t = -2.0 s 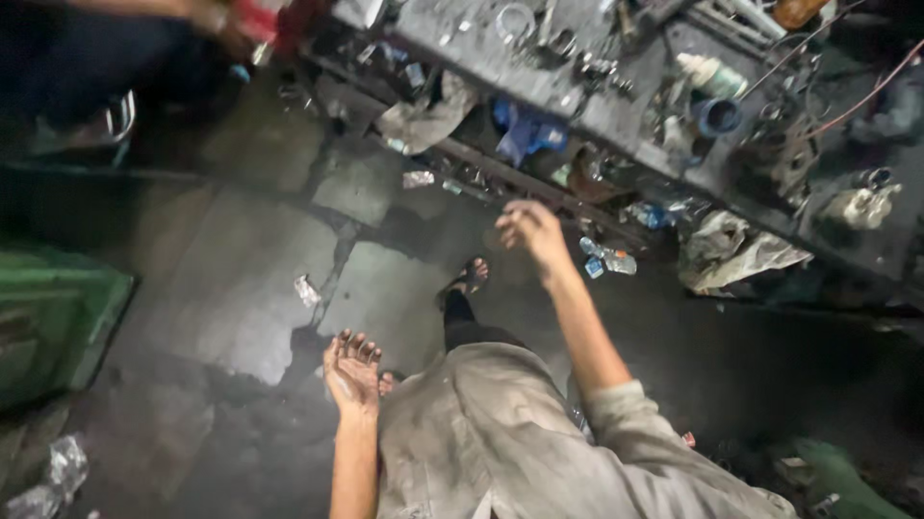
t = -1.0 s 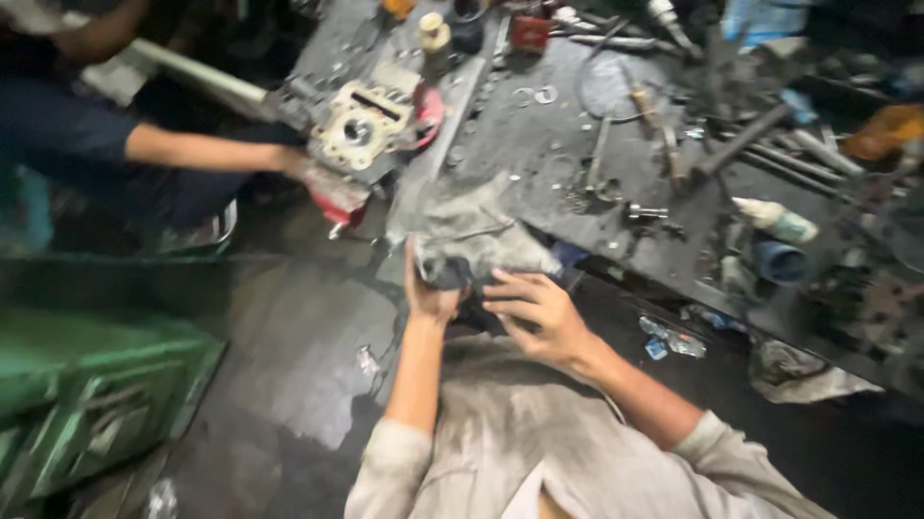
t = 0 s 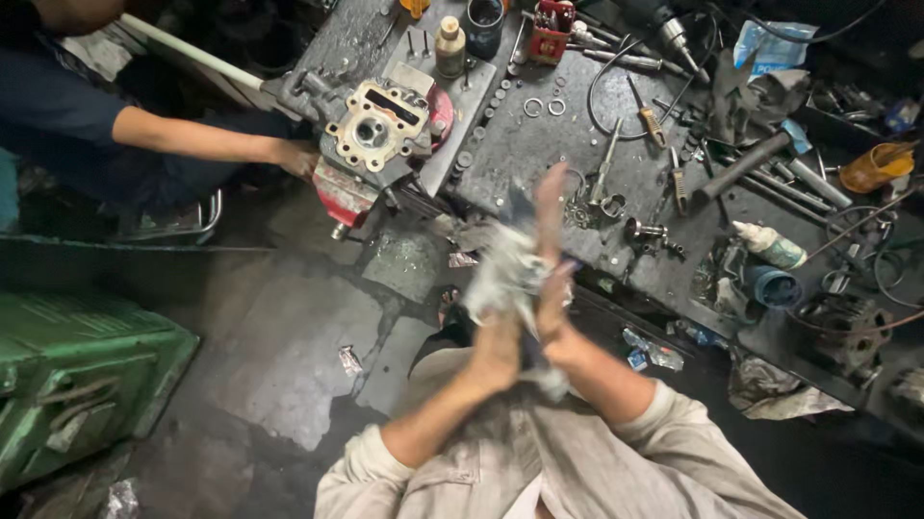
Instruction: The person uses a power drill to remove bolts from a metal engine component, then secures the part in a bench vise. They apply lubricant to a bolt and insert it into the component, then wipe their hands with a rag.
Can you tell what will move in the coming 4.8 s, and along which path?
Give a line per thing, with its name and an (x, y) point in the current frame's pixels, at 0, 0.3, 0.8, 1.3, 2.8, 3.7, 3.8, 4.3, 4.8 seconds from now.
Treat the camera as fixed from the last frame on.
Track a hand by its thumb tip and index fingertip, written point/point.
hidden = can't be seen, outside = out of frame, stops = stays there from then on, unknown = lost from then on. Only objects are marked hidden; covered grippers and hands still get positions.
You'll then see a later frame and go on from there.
grey and blue cloth rag: (511, 281) (369, 220) (503, 274) (531, 298) (605, 286) (557, 267) (516, 266) (636, 243) (544, 275)
left hand: (510, 303)/(519, 271) (354, 217)/(384, 197) (414, 224)/(432, 210) (544, 342)/(539, 230) (565, 248)/(567, 193) (574, 291)/(567, 212) (573, 284)/(567, 240) (481, 236)/(543, 223) (571, 274)/(585, 274)
right hand: (562, 279)/(560, 185) (506, 304)/(475, 280) (549, 234)/(510, 236) (536, 272)/(502, 259) (655, 249)/(606, 182) (578, 208)/(572, 180) (570, 221)/(565, 197) (617, 219)/(599, 209) (579, 286)/(576, 258)

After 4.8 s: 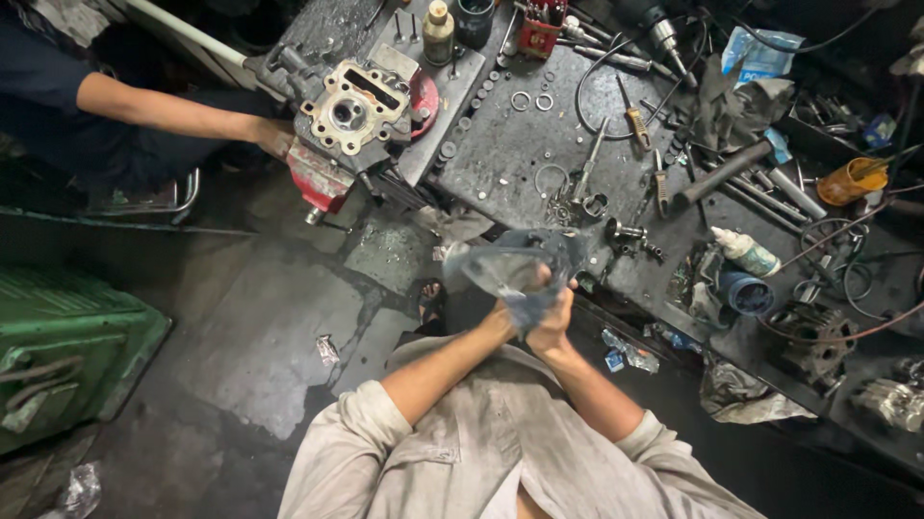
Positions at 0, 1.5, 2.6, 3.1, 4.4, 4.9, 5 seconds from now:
grey and blue cloth rag: (517, 274) (502, 276) (391, 229) (449, 253) (540, 236) (539, 273) (531, 272)
left hand: (544, 275)/(558, 277) (525, 273)/(516, 246) (406, 218)/(429, 193) (458, 295)/(465, 287) (517, 308)/(512, 316) (574, 298)/(539, 215) (572, 328)/(559, 243)
right hand: (549, 284)/(548, 258) (534, 266)/(507, 258) (596, 241)/(546, 193) (467, 383)/(412, 336) (525, 227)/(512, 211) (527, 258)/(515, 233) (546, 256)/(520, 242)

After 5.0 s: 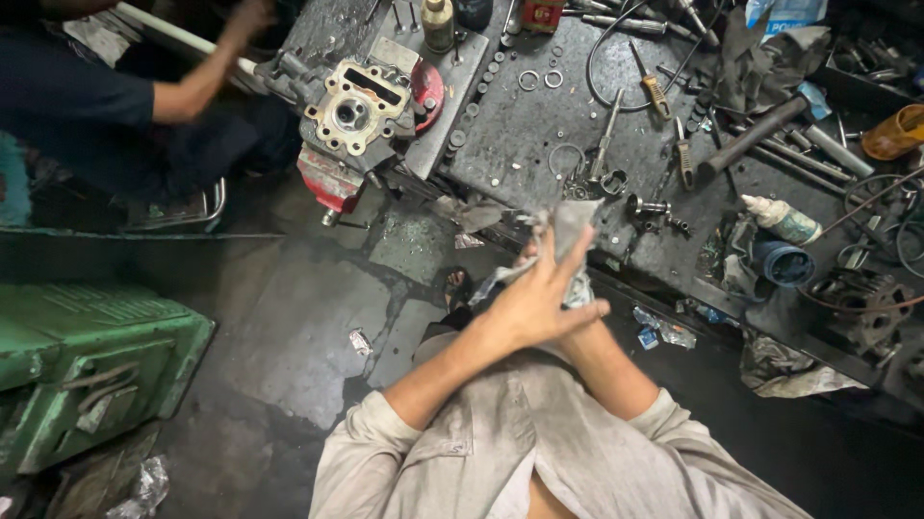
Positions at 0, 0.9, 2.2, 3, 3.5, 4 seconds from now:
grey and blue cloth rag: (556, 259) (521, 264) (600, 253) (566, 274) (815, 251) (544, 42)
left hand: (601, 314)/(581, 229) (595, 307)/(602, 230) (594, 327)/(589, 283) (547, 273)/(557, 220) (450, 272)/(456, 260) (365, 270)/(405, 237)
right hand: (570, 241)/(543, 229) (566, 239)/(542, 243) (640, 215)/(605, 230) (575, 247)/(542, 238) (685, 119)/(681, 100) (565, 184)/(555, 170)

